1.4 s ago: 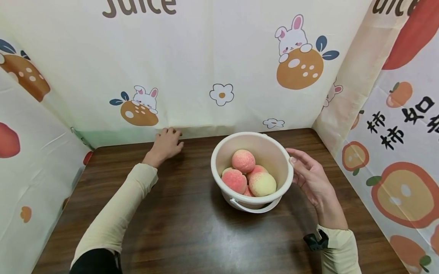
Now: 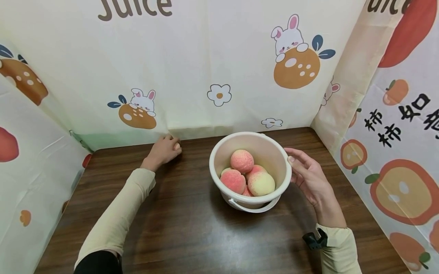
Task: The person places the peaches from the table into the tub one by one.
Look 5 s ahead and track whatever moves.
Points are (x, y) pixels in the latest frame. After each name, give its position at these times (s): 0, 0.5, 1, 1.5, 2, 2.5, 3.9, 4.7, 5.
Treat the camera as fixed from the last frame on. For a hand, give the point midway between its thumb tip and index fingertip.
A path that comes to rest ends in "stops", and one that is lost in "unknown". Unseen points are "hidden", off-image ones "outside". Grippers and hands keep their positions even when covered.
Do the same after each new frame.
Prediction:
pale yellow peach with pink blush: (172, 144) (178, 141) (184, 137) (193, 133) (207, 134) (228, 140) (255, 165) (250, 165) (250, 165)
left hand: (178, 145) (183, 143) (190, 136) (200, 133) (215, 136) (237, 143) (266, 169) (243, 154) (225, 153)

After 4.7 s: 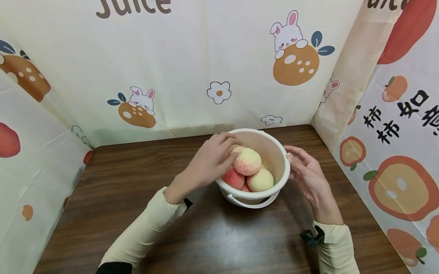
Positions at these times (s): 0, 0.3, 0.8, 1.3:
left hand: (240, 150) (223, 149) (207, 158) (211, 158)

